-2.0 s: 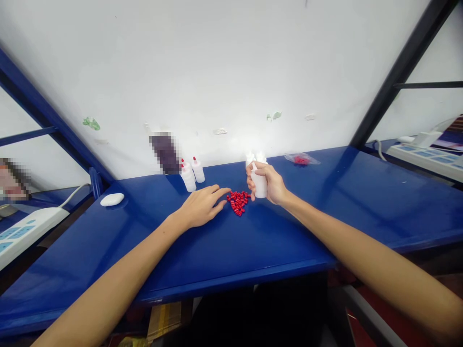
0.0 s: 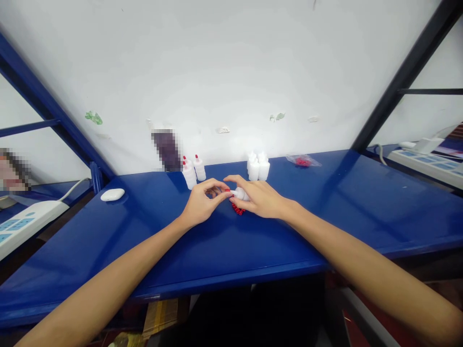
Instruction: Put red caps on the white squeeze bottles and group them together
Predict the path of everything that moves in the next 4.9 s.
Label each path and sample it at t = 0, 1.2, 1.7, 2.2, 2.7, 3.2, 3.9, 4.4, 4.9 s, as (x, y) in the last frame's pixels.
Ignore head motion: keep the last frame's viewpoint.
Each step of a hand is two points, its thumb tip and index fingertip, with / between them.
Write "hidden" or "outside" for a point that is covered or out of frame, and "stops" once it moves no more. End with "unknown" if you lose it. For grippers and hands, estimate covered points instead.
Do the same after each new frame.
short white squeeze bottle: (242, 195) (238, 197) (238, 199) (210, 189) (204, 184) stops
white squeeze bottle: hidden hidden hidden hidden (255, 181) (259, 180) (241, 193) (238, 197) (205, 177)
small red cap: (228, 191) (228, 191) (229, 195) (208, 182) (203, 177) stops
left hand: (232, 193)/(228, 191) (231, 193)/(231, 193) (233, 198)/(232, 197) (212, 187)/(211, 186) (227, 200)/(232, 193) (229, 202)/(232, 202) (229, 190)/(230, 188) (233, 196)/(232, 197) (205, 175)/(205, 173)
right hand: (233, 201)/(225, 182) (231, 202)/(221, 191) (233, 204)/(224, 199) (244, 187)/(241, 189) (248, 169)/(242, 166) (254, 169)/(252, 172) (237, 199)/(223, 181) (231, 201)/(224, 198) (232, 190)/(227, 182)

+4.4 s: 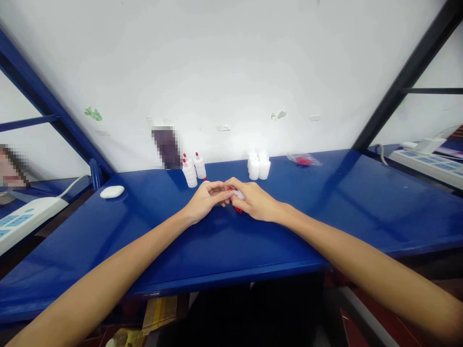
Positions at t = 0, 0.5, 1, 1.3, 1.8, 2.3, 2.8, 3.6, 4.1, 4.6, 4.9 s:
white squeeze bottle: (238, 196) (205, 175) (204, 180) hidden hidden hidden hidden hidden hidden hidden hidden
white squeeze bottle: hidden (243, 189) (245, 185) (247, 188) (251, 185) (245, 182) (245, 185) (239, 193) (238, 197) stops
left hand: (234, 194)/(233, 195) (205, 173)/(205, 171) (211, 183)/(212, 177) (221, 194)/(226, 189) (222, 195)/(231, 190) (224, 201)/(237, 192) (221, 195)/(233, 193) (229, 193)/(232, 188) (233, 191)/(222, 182) (237, 195)/(229, 204) (238, 194)/(231, 202)
right hand: (231, 199)/(224, 196) (233, 189)/(227, 181) (243, 184)/(232, 185) (244, 184)/(236, 187) (249, 175)/(242, 183) (243, 179)/(235, 179) (241, 184)/(244, 193) (235, 198)/(231, 188) (233, 200)/(222, 195) (235, 200)/(233, 202) (234, 198)/(233, 202)

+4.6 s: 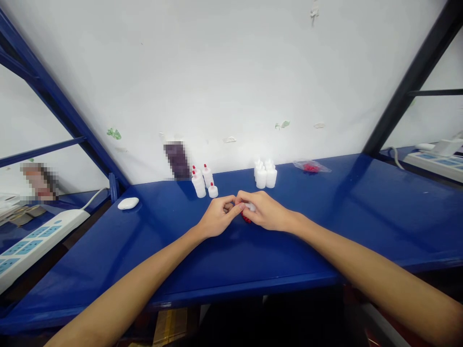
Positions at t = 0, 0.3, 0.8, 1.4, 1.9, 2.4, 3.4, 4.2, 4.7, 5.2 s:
white squeeze bottle: (249, 207) (249, 207) (218, 178) (204, 178) hidden hidden hidden hidden hidden hidden
white squeeze bottle: hidden hidden (253, 198) (274, 189) (292, 180) (277, 192) (271, 183) (245, 201) (244, 201) (240, 202)
left hand: (246, 204)/(238, 213) (246, 204)/(240, 212) (215, 178)/(211, 180) (210, 182)/(212, 176) (233, 200)/(237, 195) (232, 203)/(237, 202) (232, 204)/(237, 204) (241, 200)/(243, 194) (246, 205)/(245, 197) (240, 209)/(244, 198)
right hand: (243, 210)/(242, 212) (242, 208)/(241, 212) (241, 201)/(235, 180) (265, 179)/(259, 178) (293, 160)/(290, 157) (287, 165)/(285, 162) (261, 189)/(265, 187) (241, 206)/(245, 200) (247, 197)/(232, 192) (237, 204)/(225, 198)

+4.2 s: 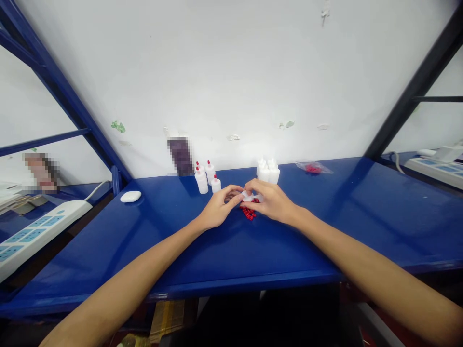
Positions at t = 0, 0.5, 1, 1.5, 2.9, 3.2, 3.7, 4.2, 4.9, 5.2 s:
white squeeze bottle: (273, 175) (273, 175) (273, 175) (273, 175) (277, 180) (278, 185) (268, 196) (257, 204) (276, 201) (275, 201)
left hand: (243, 197)/(245, 192) (249, 202)/(248, 194) (243, 205)/(246, 195) (237, 192)/(234, 192) (238, 203)/(241, 199) (240, 208)/(246, 202) (243, 199)/(244, 197) (248, 204)/(244, 205) (270, 227)/(268, 216) (266, 215)/(261, 209)
right hand: (244, 203)/(247, 197) (250, 194)/(236, 188) (240, 200)/(228, 194) (276, 157)/(269, 152) (276, 165)/(277, 169) (277, 171)/(277, 175) (256, 196)/(257, 201) (245, 207)/(252, 211) (275, 185)/(270, 197) (273, 185)/(265, 199)

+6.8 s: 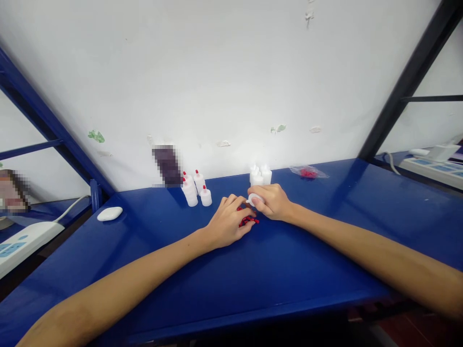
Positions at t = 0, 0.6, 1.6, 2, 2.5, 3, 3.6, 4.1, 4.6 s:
white squeeze bottle: (255, 200) (257, 200) (255, 208) (256, 206) (261, 201) (263, 203) (257, 207) (250, 212) (250, 212)
left hand: (254, 223)/(254, 218) (248, 213)/(247, 213) (247, 214)/(252, 214) (248, 211)/(250, 210) (202, 175)/(199, 177) (203, 183)/(201, 182) (234, 232)/(216, 226) (232, 220)/(225, 222) (236, 220)/(230, 222)
right hand: (251, 197)/(249, 199) (253, 198)/(252, 199) (242, 214)/(257, 212) (243, 212)/(255, 211) (248, 210)/(259, 204) (252, 207)/(260, 206) (244, 211)/(248, 209) (244, 225)/(248, 212) (243, 223)/(249, 213)

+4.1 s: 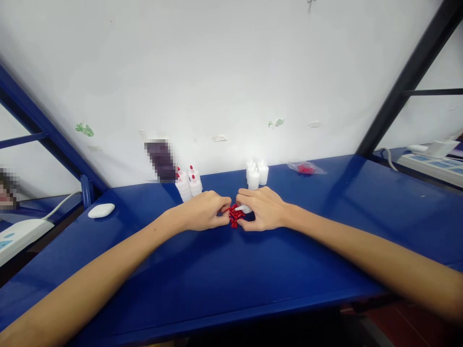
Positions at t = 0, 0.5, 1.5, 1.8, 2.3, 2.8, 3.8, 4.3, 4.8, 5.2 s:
white squeeze bottle: (245, 208) (245, 209) (249, 212) (251, 209) (252, 201) (251, 202) (260, 198) (256, 204) (251, 211) (252, 210)
left hand: (227, 217)/(220, 218) (231, 216)/(225, 218) (239, 218)/(233, 217) (245, 217)/(237, 216) (188, 163)/(180, 172) (196, 168)/(189, 173) (230, 198)/(231, 194) (240, 210)/(230, 210) (242, 219)/(233, 220) (242, 218)/(234, 220)
right hand: (238, 222)/(243, 208) (238, 219)/(245, 209) (238, 219)/(249, 214) (239, 215)/(248, 213) (238, 201)/(237, 197) (237, 202)/(238, 198) (248, 201)/(245, 198) (242, 207)/(240, 208) (241, 217)/(253, 216) (242, 216)/(255, 214)

